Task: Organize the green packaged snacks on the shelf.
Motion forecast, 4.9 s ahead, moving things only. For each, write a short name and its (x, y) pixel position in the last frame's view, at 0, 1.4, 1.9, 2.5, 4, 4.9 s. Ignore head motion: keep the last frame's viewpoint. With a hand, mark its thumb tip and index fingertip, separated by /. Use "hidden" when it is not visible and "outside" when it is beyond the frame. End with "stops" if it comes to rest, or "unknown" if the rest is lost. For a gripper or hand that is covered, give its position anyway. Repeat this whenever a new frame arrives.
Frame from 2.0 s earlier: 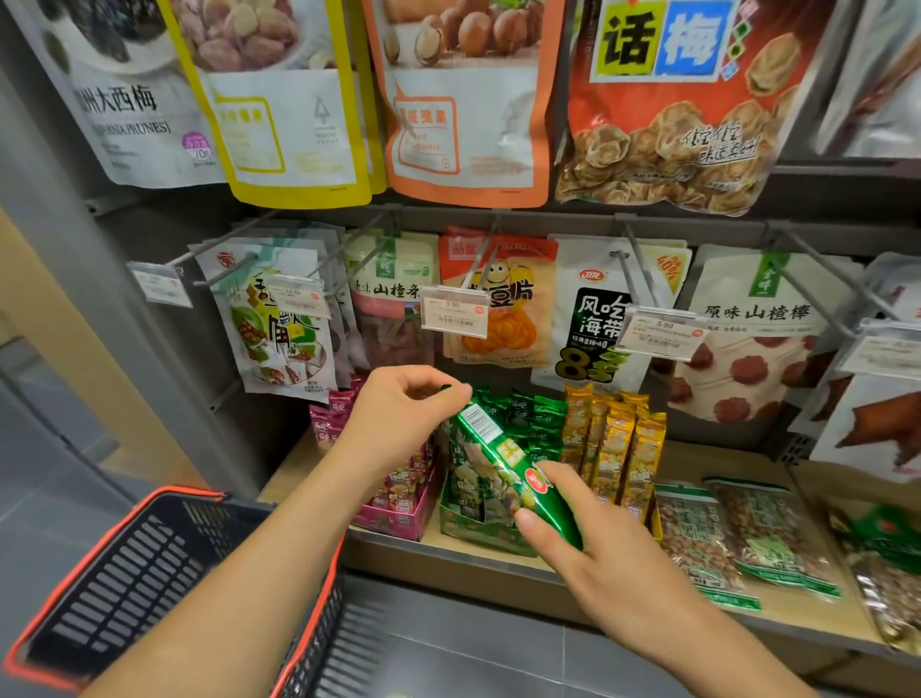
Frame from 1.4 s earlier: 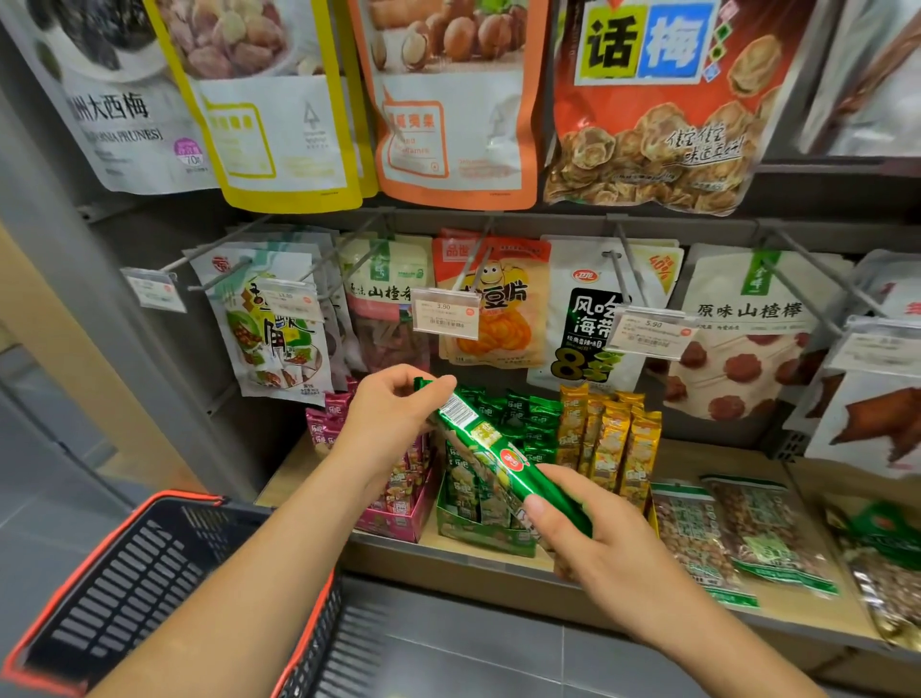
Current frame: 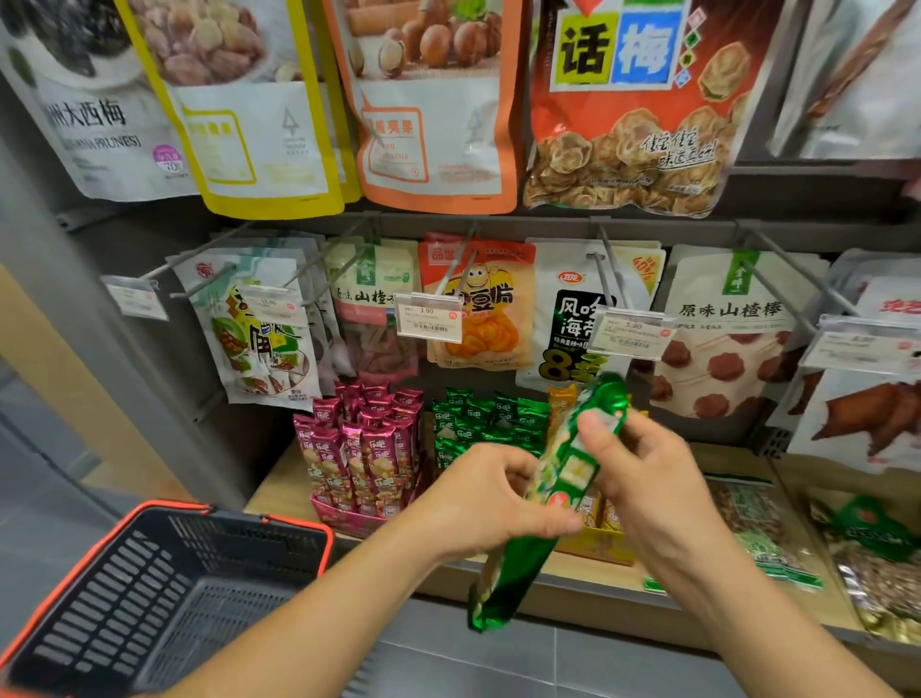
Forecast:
long green snack packet: (547, 504) (504, 457) (494, 462) (401, 429) (445, 486) (438, 491)
left hand: (583, 530)/(565, 505) (402, 376)/(435, 410) (392, 450)/(419, 431) (422, 418)/(403, 375) (439, 485)/(449, 451) (426, 423)/(428, 414)
right hand: (579, 419)/(565, 425) (575, 459)/(552, 483) (556, 463)/(565, 446) (464, 443)/(465, 397) (461, 453)/(458, 446) (448, 458)/(453, 437)

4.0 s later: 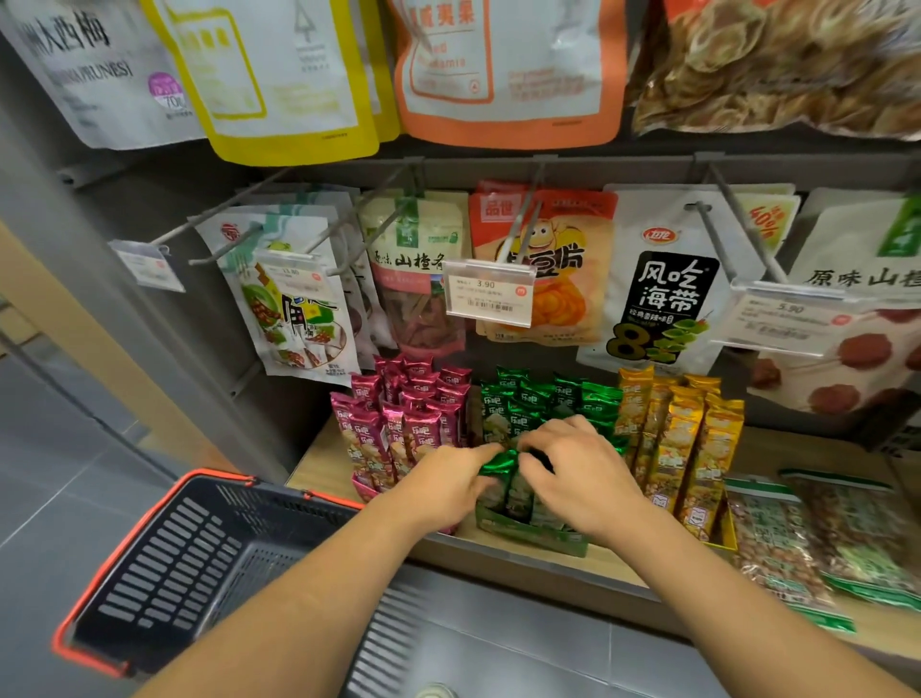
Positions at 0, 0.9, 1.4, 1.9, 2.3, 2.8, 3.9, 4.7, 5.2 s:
long green snack packet: hidden hidden (493, 443) (534, 484) (554, 449) (569, 553) (598, 473) (616, 530) (642, 535)
left hand: (490, 479)/(502, 440) (476, 410)/(478, 399) (428, 327)/(430, 331) (470, 355)/(462, 355) (562, 406)/(527, 381) (615, 538)/(607, 509) (527, 417)/(532, 452) (530, 406)/(540, 399) (529, 383)/(536, 414)
right hand: (518, 448)/(512, 437) (503, 454)/(507, 427) (479, 473)/(483, 400) (594, 498)/(560, 526) (598, 503)/(560, 479) (606, 468)/(603, 431) (625, 525)/(626, 431) (623, 522)/(587, 492) (650, 505)/(606, 519)

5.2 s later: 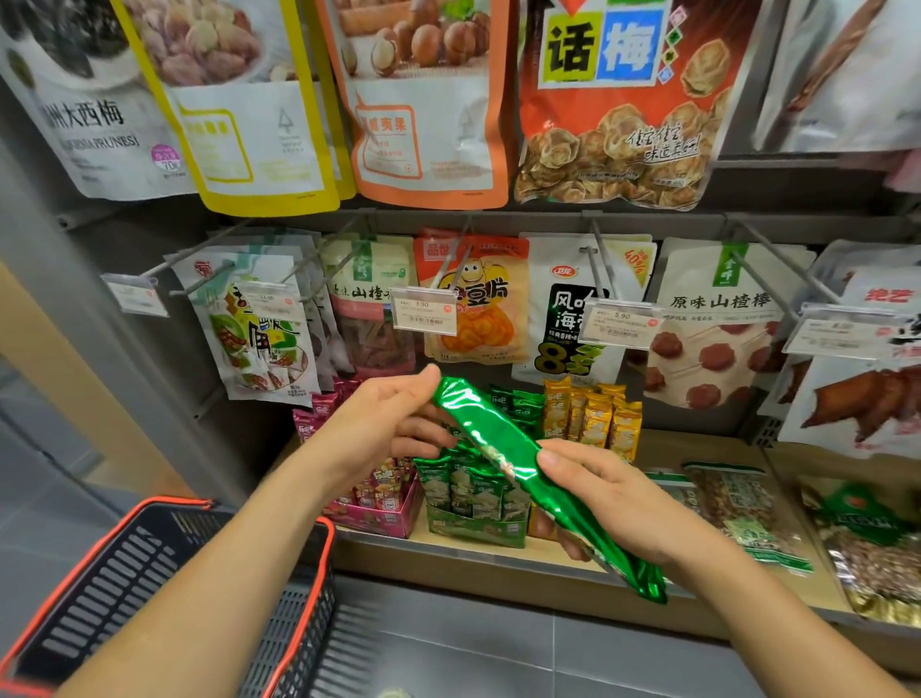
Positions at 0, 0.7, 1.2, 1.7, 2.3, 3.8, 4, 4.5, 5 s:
long green snack packet: (535, 478) (481, 439) (488, 427) (441, 400) (389, 365) hidden hidden hidden hidden
long green snack packet: hidden hidden hidden hidden hidden hidden hidden (450, 409) (514, 484)
left hand: (452, 372)/(463, 401) (399, 389)/(420, 387) (408, 403)/(422, 400) (442, 413)/(441, 373) (405, 365)/(390, 324) (445, 401)/(453, 380) (441, 381)/(445, 376) (426, 349)/(426, 346) (438, 364)/(434, 368)
right hand: (537, 453)/(512, 471) (563, 475)/(532, 441) (563, 444)/(550, 405) (488, 432)/(483, 381) (453, 488)/(440, 442) (480, 441)/(480, 405) (482, 447)/(480, 412) (441, 444)/(458, 355) (478, 475)/(466, 425)

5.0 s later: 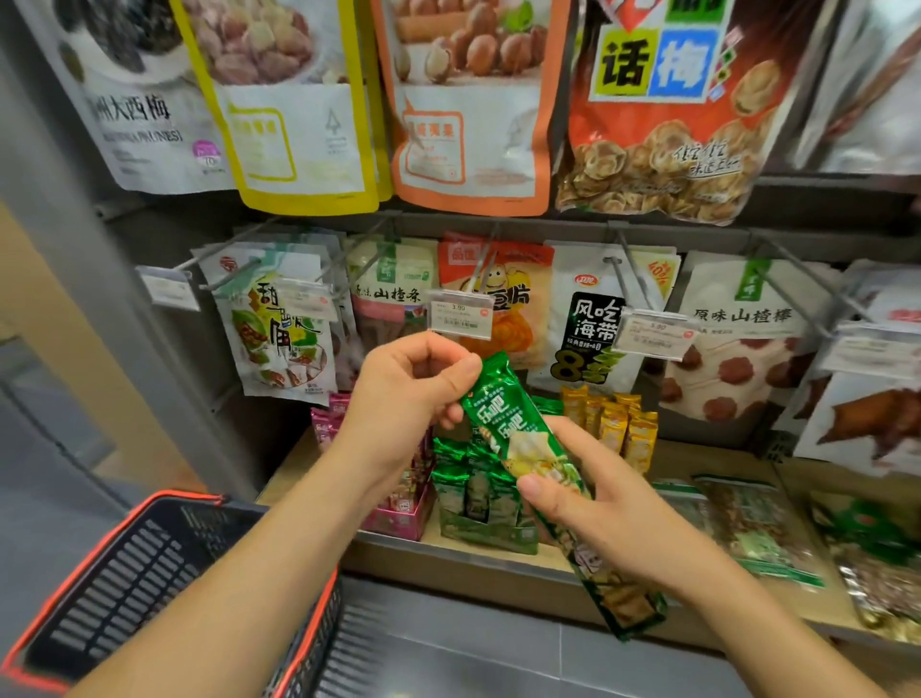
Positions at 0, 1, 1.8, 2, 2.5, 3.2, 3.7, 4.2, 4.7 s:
long green snack packet: (554, 489) (537, 474) (552, 456) (556, 456) (567, 495) (586, 474) (550, 471) (535, 459) (528, 470)
left hand: (479, 367)/(477, 372) (466, 358)/(475, 370) (536, 417)/(536, 401) (542, 421)/(546, 410) (590, 495)/(582, 466) (545, 504)/(546, 516) (529, 446)/(528, 440) (493, 406)/(502, 407) (453, 386)/(451, 385)
right hand: (519, 479)/(503, 430) (552, 473)/(551, 515) (564, 434)/(509, 498) (570, 433)/(515, 494) (576, 440)/(555, 428) (621, 423)/(683, 350) (575, 490)/(570, 449) (571, 495)/(559, 447) (560, 510)/(549, 463)

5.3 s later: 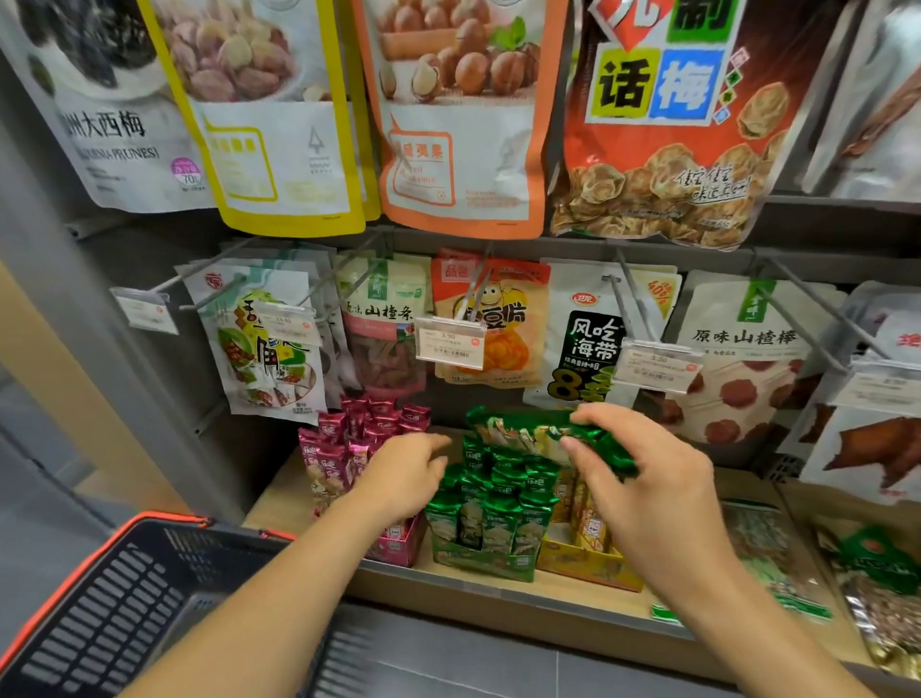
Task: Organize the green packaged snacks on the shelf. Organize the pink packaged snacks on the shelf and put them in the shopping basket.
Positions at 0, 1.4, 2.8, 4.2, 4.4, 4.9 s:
long pink snack packet: hidden hidden (503, 538) (424, 452) (429, 462) (401, 525)
left hand: (444, 452)/(449, 436) (387, 445)/(414, 429) (411, 397)/(424, 380) (382, 461)/(386, 442) (394, 486)/(407, 449) (418, 472)/(423, 456)
right hand: (565, 445)/(563, 417) (460, 434)/(453, 419) (432, 471)/(419, 481) (423, 471)/(412, 456) (414, 493)/(407, 482) (396, 521)/(400, 506)

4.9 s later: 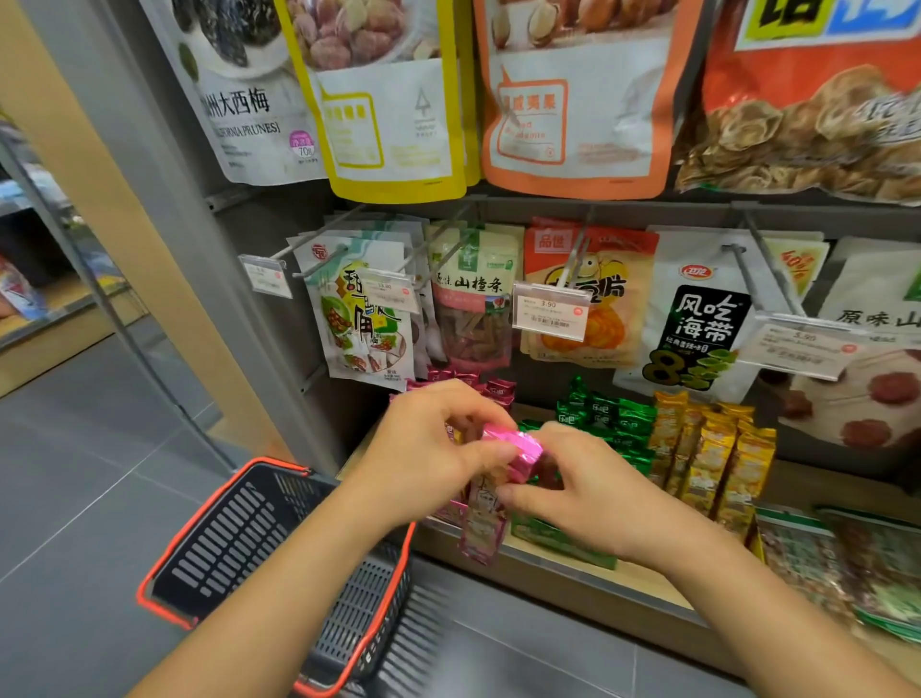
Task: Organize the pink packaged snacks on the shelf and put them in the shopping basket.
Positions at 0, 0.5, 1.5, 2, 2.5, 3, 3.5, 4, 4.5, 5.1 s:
long pink snack packet: (494, 492) (466, 449) (482, 446) (475, 428) (519, 439) (517, 436) (470, 446) (465, 449) (476, 463) (476, 463)
left hand: (512, 442)/(519, 426) (377, 357)/(380, 356) (480, 419)/(460, 387) (410, 385)/(412, 382) (453, 439)/(461, 403) (502, 471)/(507, 435) (437, 430)/(454, 395) (436, 440)/(462, 391) (450, 440)/(471, 407) (433, 386)/(460, 375)
right hand: (488, 488)/(491, 474) (472, 479)/(472, 463) (484, 454)/(535, 509) (547, 459)/(518, 421) (575, 422)/(549, 418) (515, 440)/(512, 390) (476, 422)/(483, 403) (465, 425)/(468, 406) (474, 454)/(482, 450) (489, 459)/(495, 451)

